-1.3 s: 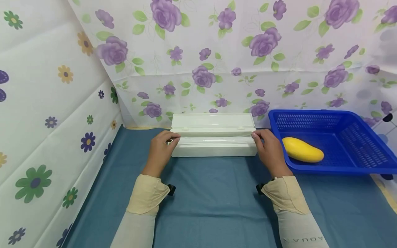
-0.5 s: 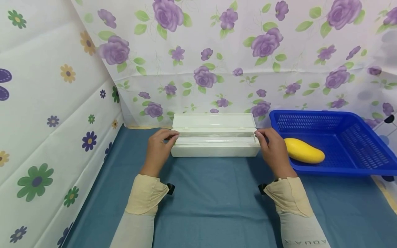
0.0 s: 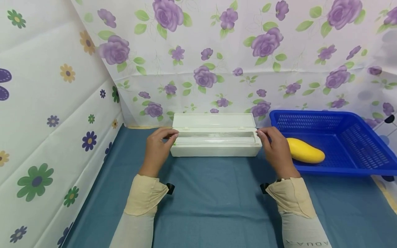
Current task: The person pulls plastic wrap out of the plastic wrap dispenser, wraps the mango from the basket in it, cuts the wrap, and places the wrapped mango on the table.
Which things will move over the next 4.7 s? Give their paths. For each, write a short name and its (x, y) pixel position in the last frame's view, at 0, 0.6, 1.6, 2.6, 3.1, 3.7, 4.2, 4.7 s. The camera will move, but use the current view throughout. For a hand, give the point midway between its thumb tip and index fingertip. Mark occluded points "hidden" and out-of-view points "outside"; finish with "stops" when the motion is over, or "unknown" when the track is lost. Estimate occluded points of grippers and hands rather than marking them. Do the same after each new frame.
clear plastic wrap sheet: (217, 136) (217, 134) (218, 134) (219, 133) (219, 133) (219, 134) (219, 136) (220, 144)
left hand: (177, 133) (176, 132) (174, 129) (172, 128) (171, 127) (169, 128) (168, 135) (169, 152)
right hand: (255, 132) (257, 130) (260, 128) (263, 127) (265, 126) (266, 128) (268, 129) (270, 140)

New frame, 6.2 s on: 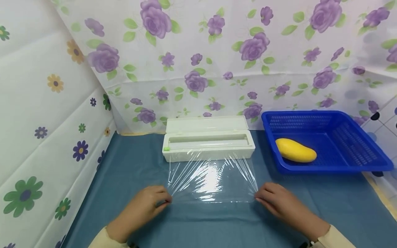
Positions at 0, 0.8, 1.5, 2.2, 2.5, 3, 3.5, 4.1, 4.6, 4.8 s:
right hand: (252, 199) (248, 202) (250, 205) (262, 197) (273, 171) (287, 151) (289, 146) (286, 147) stops

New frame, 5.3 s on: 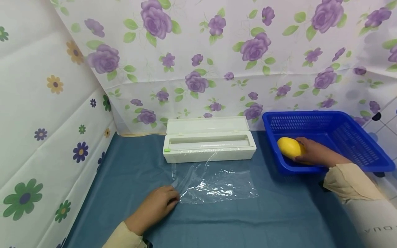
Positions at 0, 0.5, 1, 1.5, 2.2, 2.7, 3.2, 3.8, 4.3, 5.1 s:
yellow mango: (291, 148) (291, 144) (294, 135) (283, 136) (255, 153) (238, 161) (224, 168) (213, 171) (209, 174) (208, 175)
clear plastic wrap sheet: (215, 180) (214, 180) (215, 180) (214, 180) (214, 181) (213, 181) (207, 183) (205, 185) stops
right hand: (290, 148) (289, 144) (291, 135) (280, 134) (253, 152) (237, 160) (222, 167) (212, 171) (208, 172) (209, 174)

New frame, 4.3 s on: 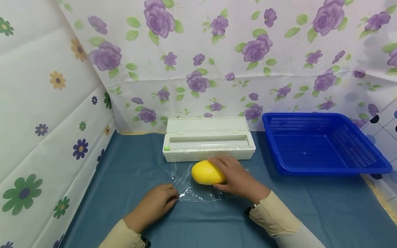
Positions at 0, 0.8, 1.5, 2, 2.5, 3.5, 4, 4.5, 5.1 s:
clear plastic wrap sheet: (203, 187) (203, 188) (205, 188) (209, 187) (211, 187) (212, 187) (213, 185) (213, 179) (213, 170)
left hand: (177, 198) (177, 198) (176, 196) (177, 196) (177, 195) (176, 193) (175, 190) (175, 182) (176, 171)
right hand: (208, 171) (208, 174) (213, 172) (230, 173) (243, 190) (248, 189) (248, 185) (247, 178) (244, 169)

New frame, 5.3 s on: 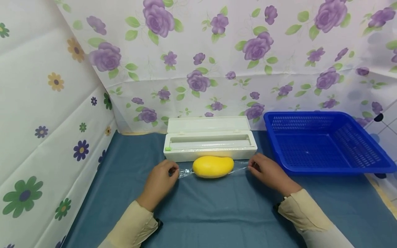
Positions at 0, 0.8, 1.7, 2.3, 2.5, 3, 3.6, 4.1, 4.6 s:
yellow mango: (213, 167) (211, 167) (208, 168) (208, 167) (208, 166) (209, 164) (214, 160) (215, 156) (214, 154)
clear plastic wrap sheet: (213, 169) (206, 170) (204, 170) (203, 168) (204, 166) (209, 163) (214, 161) (215, 158) (214, 156)
left hand: (177, 169) (176, 168) (177, 166) (209, 186) (209, 183) (205, 173) (206, 164) (209, 157) (208, 153)
right hand: (245, 166) (216, 169) (210, 166) (209, 164) (208, 163) (208, 159) (216, 149) (213, 159) (215, 154)

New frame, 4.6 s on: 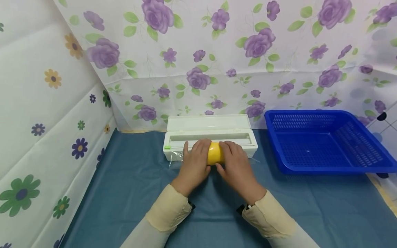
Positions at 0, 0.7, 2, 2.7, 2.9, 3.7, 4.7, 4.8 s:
yellow mango: (214, 153) (214, 152) (214, 150) (214, 150) (214, 150) (215, 145) (215, 132) (215, 131)
clear plastic wrap sheet: (214, 154) (214, 152) (214, 150) (214, 150) (214, 150) (215, 145) (215, 134) (215, 133)
left hand: (208, 152) (207, 152) (203, 150) (202, 150) (202, 150) (201, 144) (201, 131) (201, 131)
right hand: (215, 153) (219, 152) (219, 149) (220, 149) (220, 149) (222, 144) (221, 132) (221, 132)

